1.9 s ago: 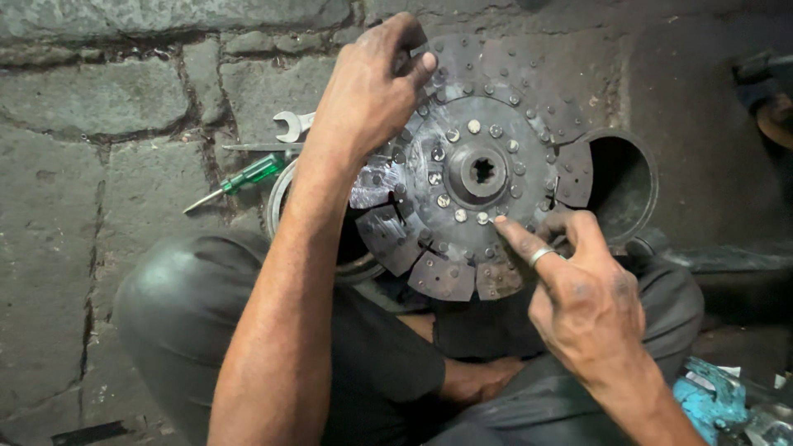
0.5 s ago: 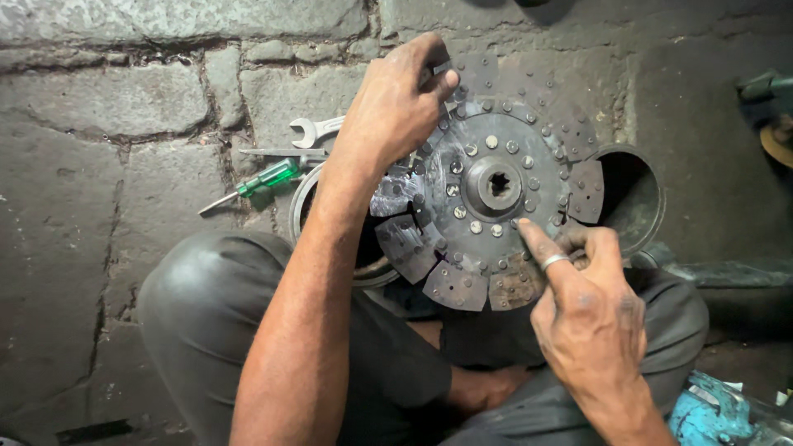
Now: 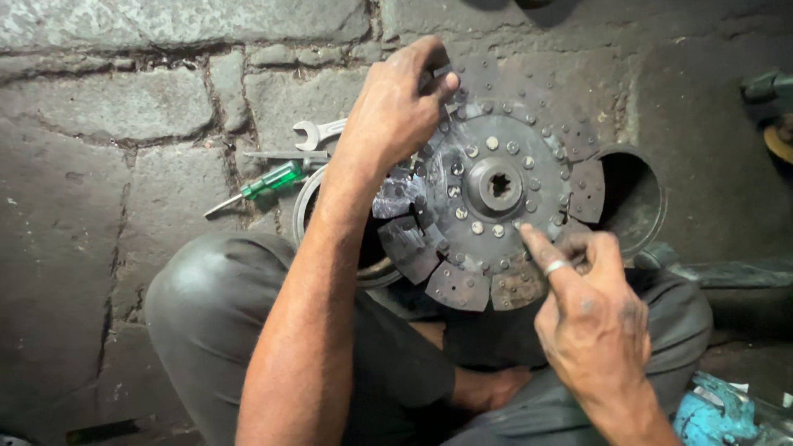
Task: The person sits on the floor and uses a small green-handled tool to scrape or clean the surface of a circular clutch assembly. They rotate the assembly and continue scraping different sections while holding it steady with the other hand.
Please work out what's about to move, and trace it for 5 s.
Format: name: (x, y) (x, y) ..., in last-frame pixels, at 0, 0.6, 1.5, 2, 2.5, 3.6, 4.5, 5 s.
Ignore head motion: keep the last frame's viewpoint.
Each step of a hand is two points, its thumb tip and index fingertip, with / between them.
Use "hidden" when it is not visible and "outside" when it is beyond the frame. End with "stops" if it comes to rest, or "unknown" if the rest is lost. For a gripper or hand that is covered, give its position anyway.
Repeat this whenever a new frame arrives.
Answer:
left hand: (457, 79)/(442, 59) (460, 82)/(443, 65) (460, 83)/(443, 69) (462, 84)/(447, 65) (462, 89)/(446, 67) (462, 89)/(447, 73) stops
right hand: (559, 286)/(526, 235) (556, 283)/(524, 231) (563, 287)/(527, 235) (564, 287)/(524, 233) (566, 286)/(533, 238) (582, 281)/(552, 223) (574, 272)/(542, 225) (577, 272)/(540, 224)

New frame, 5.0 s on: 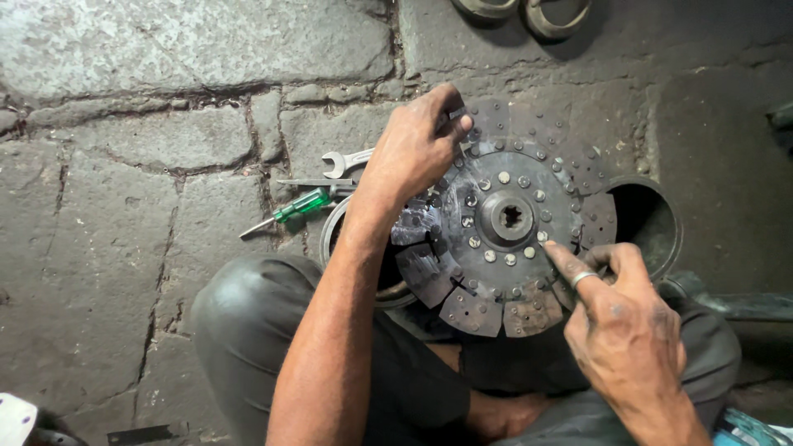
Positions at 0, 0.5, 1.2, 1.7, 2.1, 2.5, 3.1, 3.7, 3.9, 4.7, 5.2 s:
right hand: (584, 287)/(546, 240) (585, 287)/(549, 240) (588, 270)/(553, 226) (588, 268)/(553, 224) (590, 269)/(551, 223) (594, 272)/(554, 226) (591, 269)/(558, 221) (588, 274)/(560, 227) (595, 270)/(561, 219) (589, 255)/(551, 211) (591, 248)/(553, 205)

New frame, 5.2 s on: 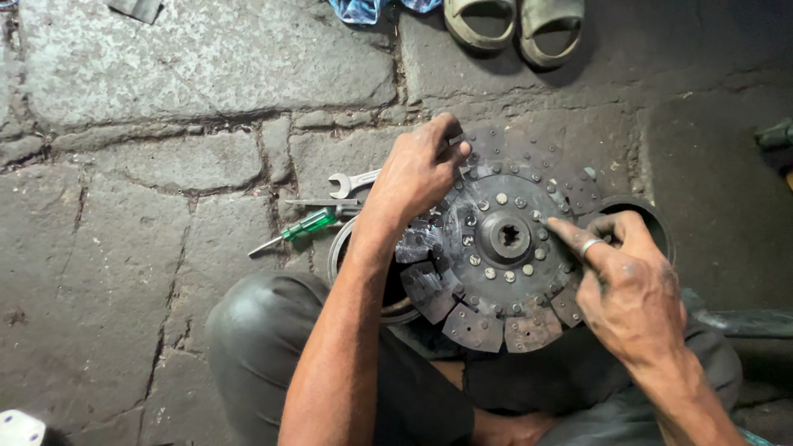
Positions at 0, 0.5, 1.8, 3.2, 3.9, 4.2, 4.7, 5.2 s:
right hand: (588, 264)/(550, 223) (586, 259)/(545, 220) (584, 263)/(541, 220) (575, 250)/(535, 211) (569, 252)/(530, 214) (580, 266)/(538, 222) (576, 282)/(534, 238) (573, 289)/(534, 240)

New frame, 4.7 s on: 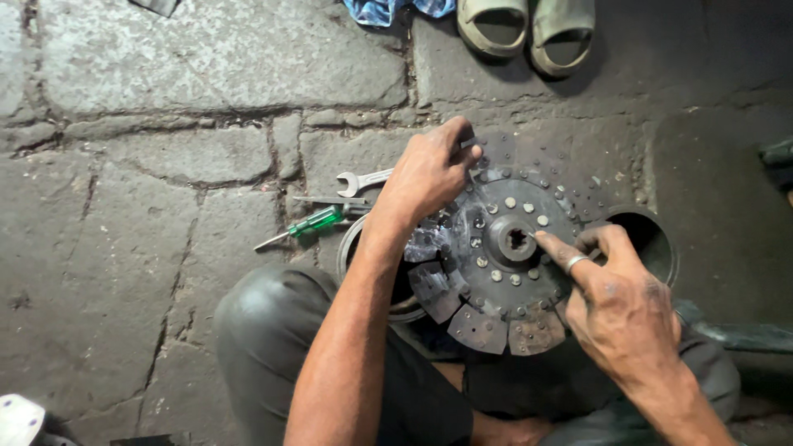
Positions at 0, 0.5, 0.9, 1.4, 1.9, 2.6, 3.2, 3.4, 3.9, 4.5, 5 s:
small green-handled tool: hidden hidden hidden (535, 276) hidden hidden hidden hidden hidden hidden (520, 282)
right hand: (582, 286)/(542, 241) (579, 292)/(542, 243) (561, 300)/(514, 254) (522, 303)/(487, 251) (526, 296)/(489, 249) (526, 291)/(488, 248) (526, 292)/(485, 249) (527, 289)/(486, 249) (533, 275)/(494, 234) (514, 286)/(479, 250) (507, 298)/(470, 249)

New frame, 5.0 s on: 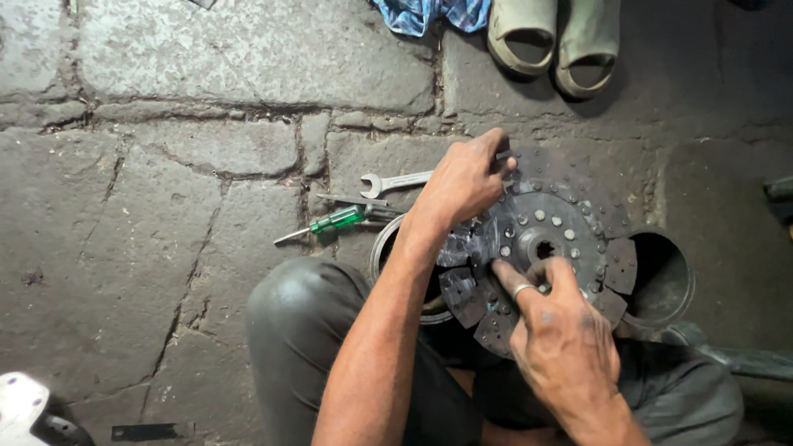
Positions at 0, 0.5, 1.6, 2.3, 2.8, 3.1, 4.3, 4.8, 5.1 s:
small green-handled tool: (544, 289) hidden hidden hidden (550, 293) (550, 294) (565, 305) (545, 309) (536, 299)
right hand: (530, 303)/(495, 253) (531, 302)/(498, 256) (531, 308)/(497, 260) (540, 326)/(499, 266) (542, 338)/(500, 280) (546, 337)/(501, 278) (557, 346)/(517, 292) (561, 351)/(509, 292) (564, 345)/(508, 292)

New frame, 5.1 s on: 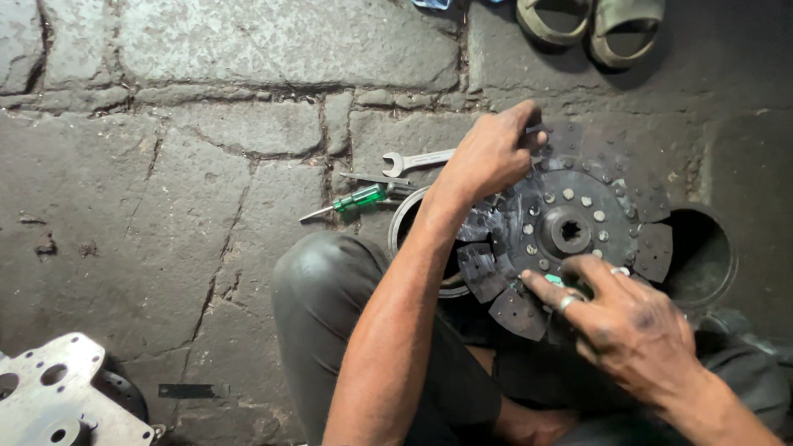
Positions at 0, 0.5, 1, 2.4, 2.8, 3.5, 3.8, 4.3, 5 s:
small green-handled tool: (555, 280) (553, 291) (550, 282) (585, 301) (570, 288) (583, 303) (620, 332) hidden hidden
right hand: (583, 327)/(526, 272) (581, 336)/(524, 278) (579, 331)/(523, 273) (606, 342)/(550, 285) (602, 321)/(546, 288) (601, 343)/(547, 284) (605, 356)/(559, 288) (597, 354)/(567, 294) (591, 355)/(566, 290)

